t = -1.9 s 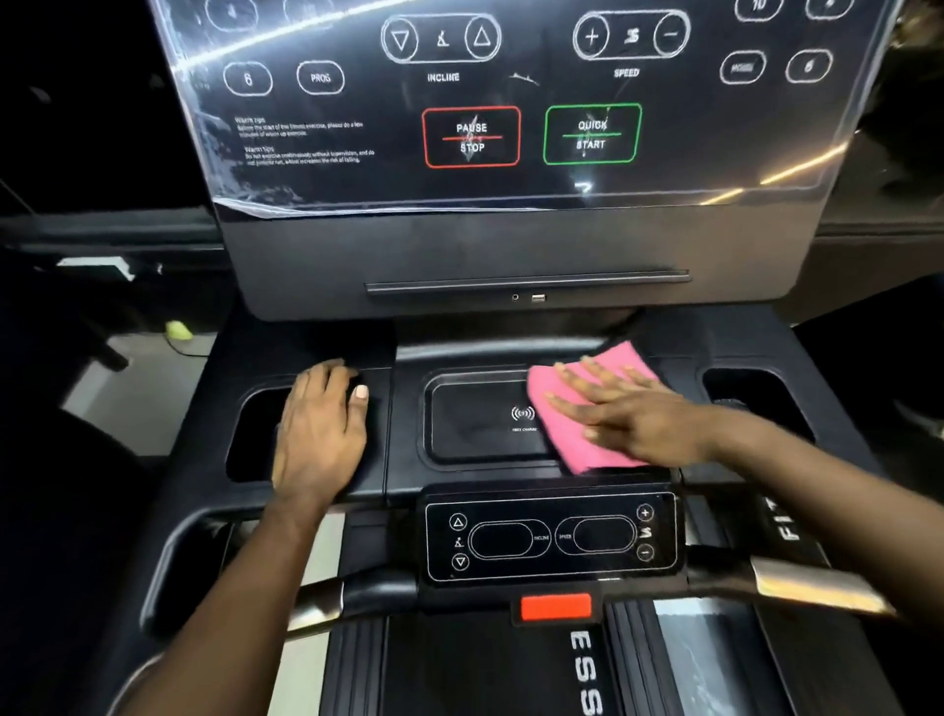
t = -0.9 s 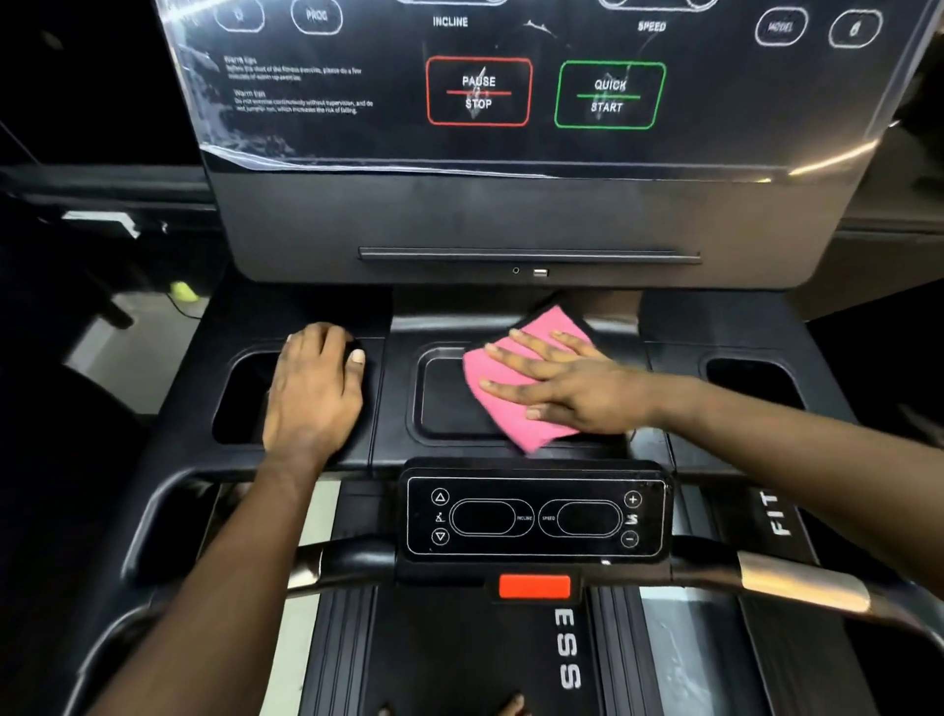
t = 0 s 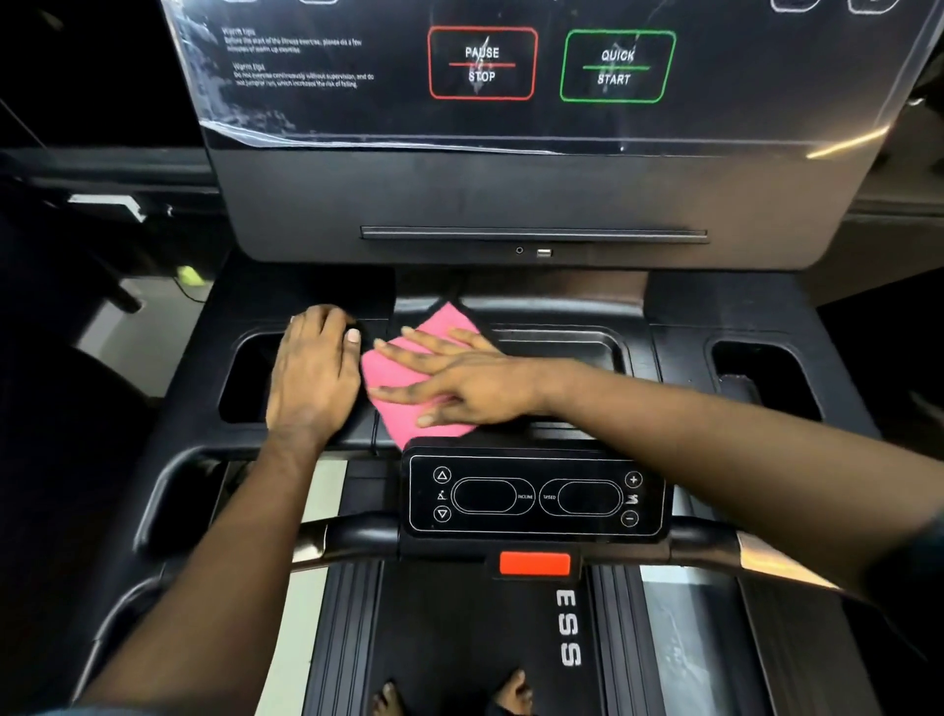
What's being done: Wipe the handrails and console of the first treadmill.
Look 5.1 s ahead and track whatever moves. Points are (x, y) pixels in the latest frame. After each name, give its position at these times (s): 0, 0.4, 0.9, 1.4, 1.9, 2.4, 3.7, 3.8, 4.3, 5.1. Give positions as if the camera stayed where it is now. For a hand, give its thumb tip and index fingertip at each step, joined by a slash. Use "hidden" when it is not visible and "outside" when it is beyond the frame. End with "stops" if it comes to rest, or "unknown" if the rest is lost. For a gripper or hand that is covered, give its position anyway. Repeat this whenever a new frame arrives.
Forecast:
pink cleaning cloth: (428, 375) (609, 380) (649, 382) (629, 356) (432, 351) (635, 374) (672, 367) (675, 351) (483, 395) (640, 376)
left hand: (349, 335)/(346, 333) (342, 337)/(343, 334) (347, 339)/(344, 335) (346, 339)/(342, 330) (342, 344)/(351, 327) (364, 361)/(381, 345) (424, 358)/(443, 326) (425, 352)/(444, 324) (356, 346)/(393, 328) (510, 361)/(541, 337)
right hand: (424, 420)/(381, 394) (603, 425)/(561, 390) (628, 396)/(612, 345) (601, 359)/(600, 309) (389, 364)/(405, 314) (619, 379)/(663, 337) (648, 369)/(673, 319) (656, 349)/(691, 309) (429, 409)/(494, 380) (605, 370)/(663, 336)

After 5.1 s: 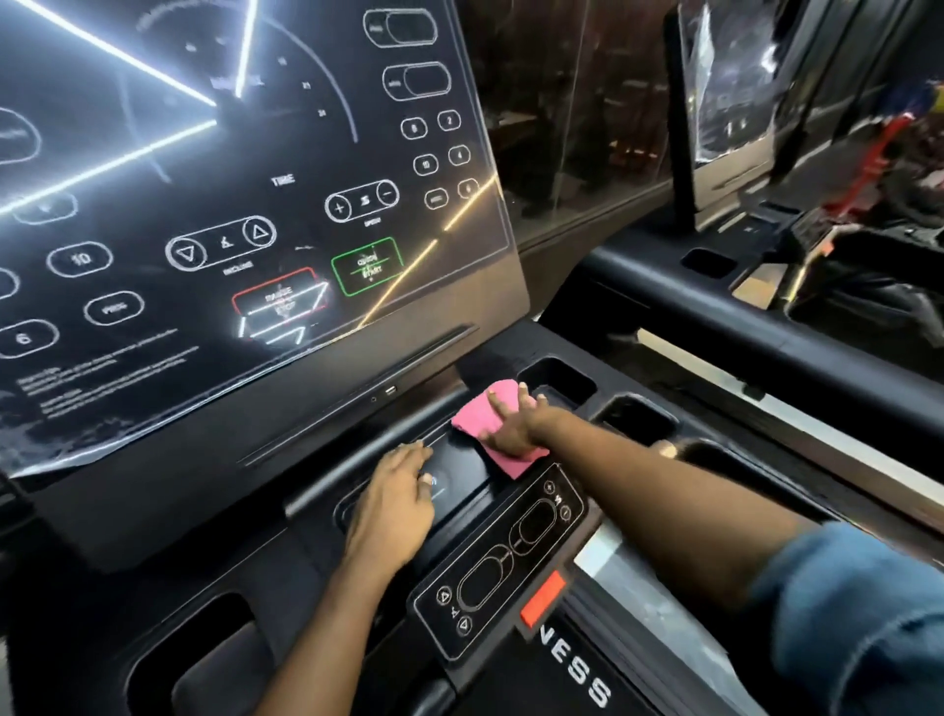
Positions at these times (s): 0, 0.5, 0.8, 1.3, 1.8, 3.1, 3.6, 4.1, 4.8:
pink cleaning cloth: (499, 425) (496, 373) (499, 374) (501, 371) (542, 412) (557, 418) (494, 603) (468, 606) (517, 681)
left hand: (419, 477)/(426, 446) (453, 430)/(448, 405) (490, 424)/(453, 410) (497, 428)/(456, 412) (453, 452)/(441, 424) (381, 533)/(395, 514) (363, 581)/(393, 562) (354, 581)/(392, 571) (435, 606)/(473, 547)
right hand: (478, 437)/(490, 392) (479, 370)/(487, 343) (485, 367)/(480, 346) (484, 370)/(471, 348) (527, 415)/(504, 392) (564, 418)/(548, 401) (449, 641)/(441, 565) (419, 661)/(414, 580) (541, 619)/(529, 607)

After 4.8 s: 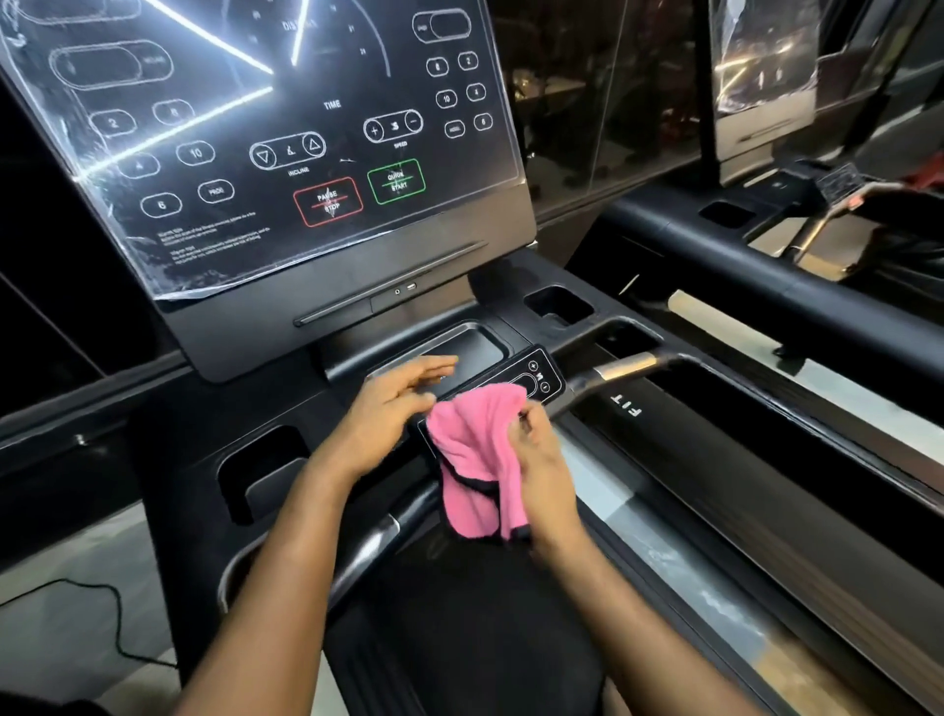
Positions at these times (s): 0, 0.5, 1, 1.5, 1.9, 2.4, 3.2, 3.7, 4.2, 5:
pink cleaning cloth: (481, 458) (477, 468) (480, 430) (457, 429) (446, 446) (494, 402) (442, 479) (526, 429) (466, 487) (412, 511)
left hand: (427, 406)/(458, 373) (440, 453)/(438, 435) (371, 422)/(380, 416) (356, 450)/(379, 419) (355, 456)/(376, 419) stops
right hand: (502, 419)/(495, 413) (504, 427)/(515, 411) (428, 406)/(484, 371) (413, 420)/(424, 378) (407, 449)/(410, 396) (460, 375)/(500, 343) (407, 468)/(447, 424) (531, 398)/(570, 387) (503, 459)/(492, 467) (434, 480)/(433, 498)

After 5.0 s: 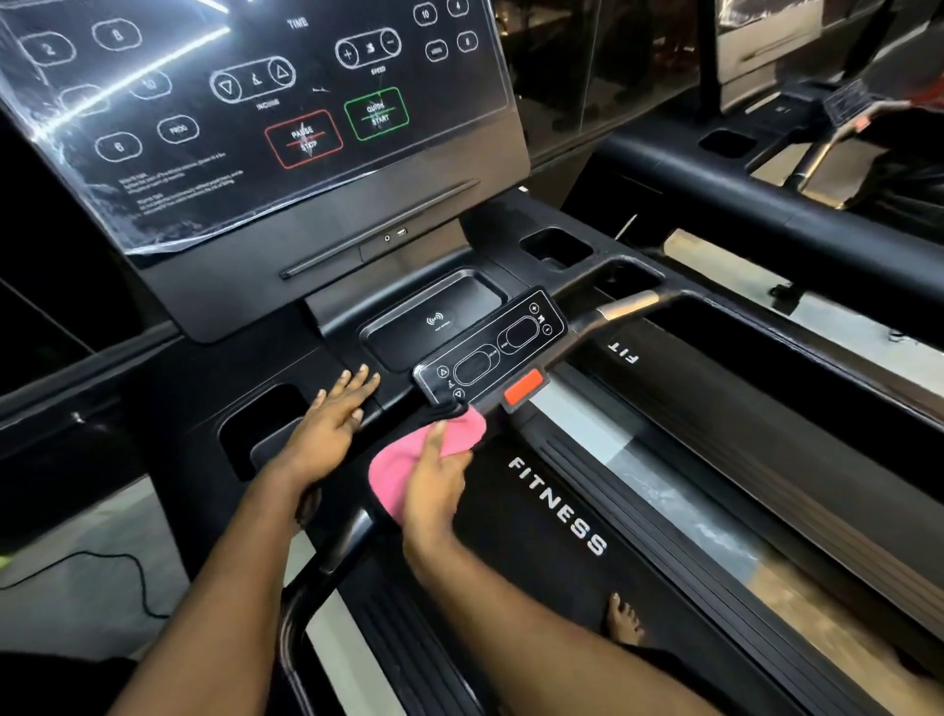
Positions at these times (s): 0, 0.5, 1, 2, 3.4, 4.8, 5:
pink cleaning cloth: (419, 461) (471, 356) (492, 313) (442, 361) (522, 353) (505, 388) (487, 359)
left hand: (352, 413)/(370, 373) (344, 408)/(369, 380) (343, 404)/(364, 374) (343, 405)/(367, 375) (517, 296)/(507, 295) (370, 391)/(387, 363) (373, 391)/(388, 363)
right hand: (439, 428)/(439, 448) (435, 360)/(447, 330) (434, 310)/(481, 325) (408, 382)/(401, 348) (607, 270)/(545, 308) (470, 429)/(469, 367) (456, 383)/(448, 323)

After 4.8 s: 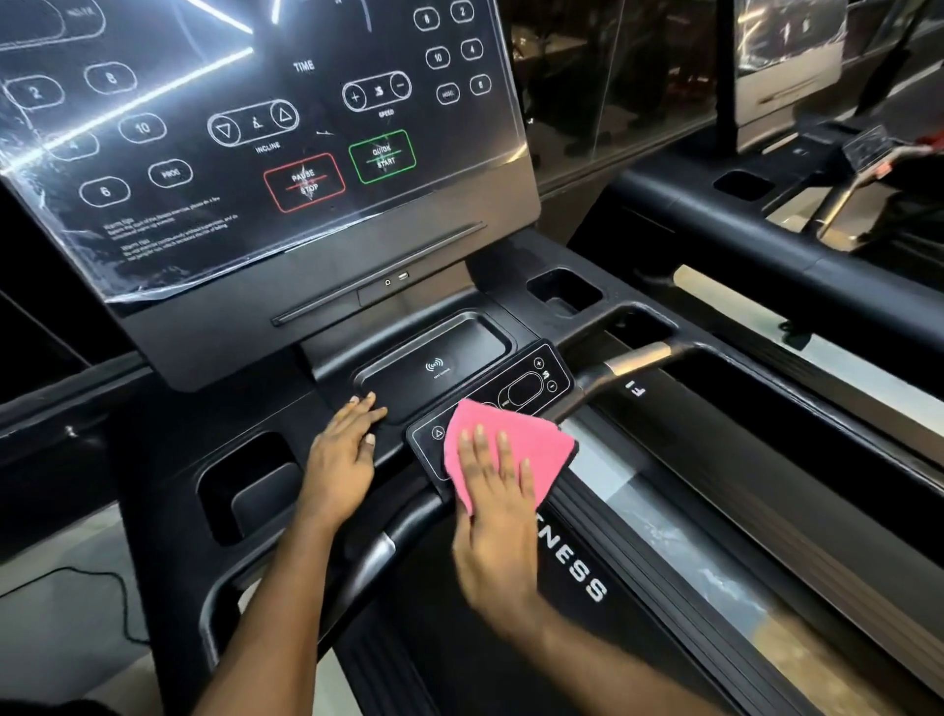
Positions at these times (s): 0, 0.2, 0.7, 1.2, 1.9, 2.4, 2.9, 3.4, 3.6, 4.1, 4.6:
pink cleaning cloth: (504, 455) (487, 423) (569, 380) (659, 321) (665, 343) (663, 345) (662, 348) (646, 354) (664, 362) (662, 361) (639, 357)
left hand: (362, 443)/(382, 412) (366, 442)/(383, 412) (364, 443)/(383, 413) (423, 369)/(437, 362) (465, 360)/(475, 341) (475, 346)/(475, 331) (484, 336)/(481, 309) (493, 317)/(478, 313) (494, 323)/(485, 312) stops
right hand: (465, 499)/(467, 430) (452, 448)/(447, 381) (539, 389)/(548, 334) (654, 338)/(644, 324) (640, 339)/(653, 358) (635, 342)/(648, 359) (637, 339)/(634, 358) (621, 339)/(612, 362) (624, 340)/(642, 333) (627, 344)/(675, 323) (683, 347)/(662, 348)

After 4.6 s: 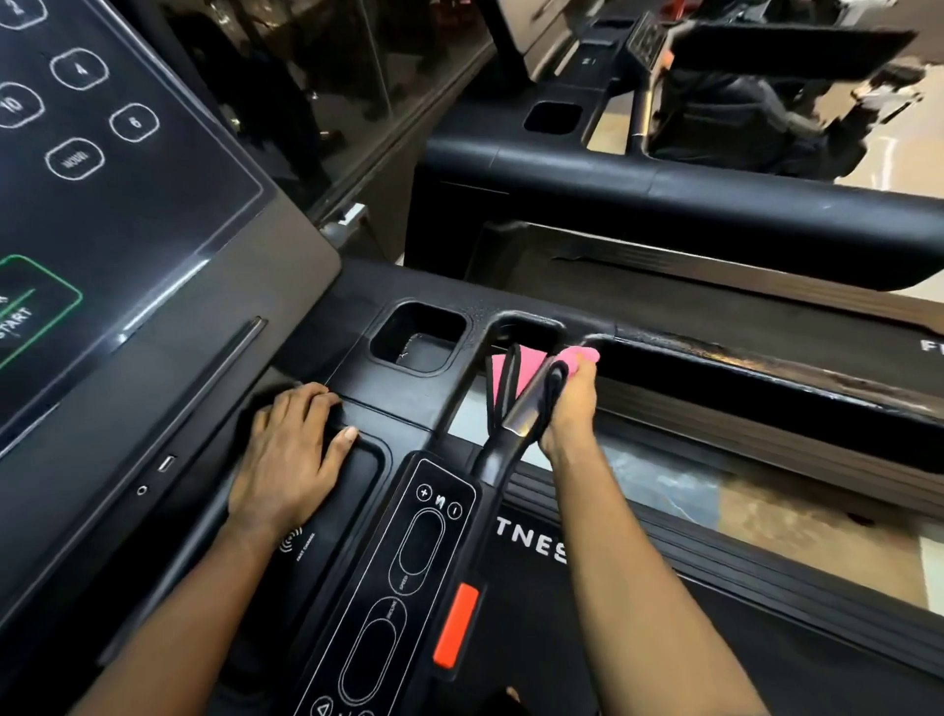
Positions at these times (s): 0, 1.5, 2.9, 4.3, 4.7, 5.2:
pink cleaning cloth: (534, 381) (531, 353) (443, 376) (434, 382) (444, 329) (413, 391)
left hand: (349, 429)/(334, 410) (311, 428)/(313, 406) (302, 431)/(307, 422) stops
right hand: (574, 350)/(553, 362) (544, 316)/(542, 337) (416, 403)/(387, 376) (396, 383)/(422, 353) (384, 296)/(436, 265) (367, 388)/(364, 333)

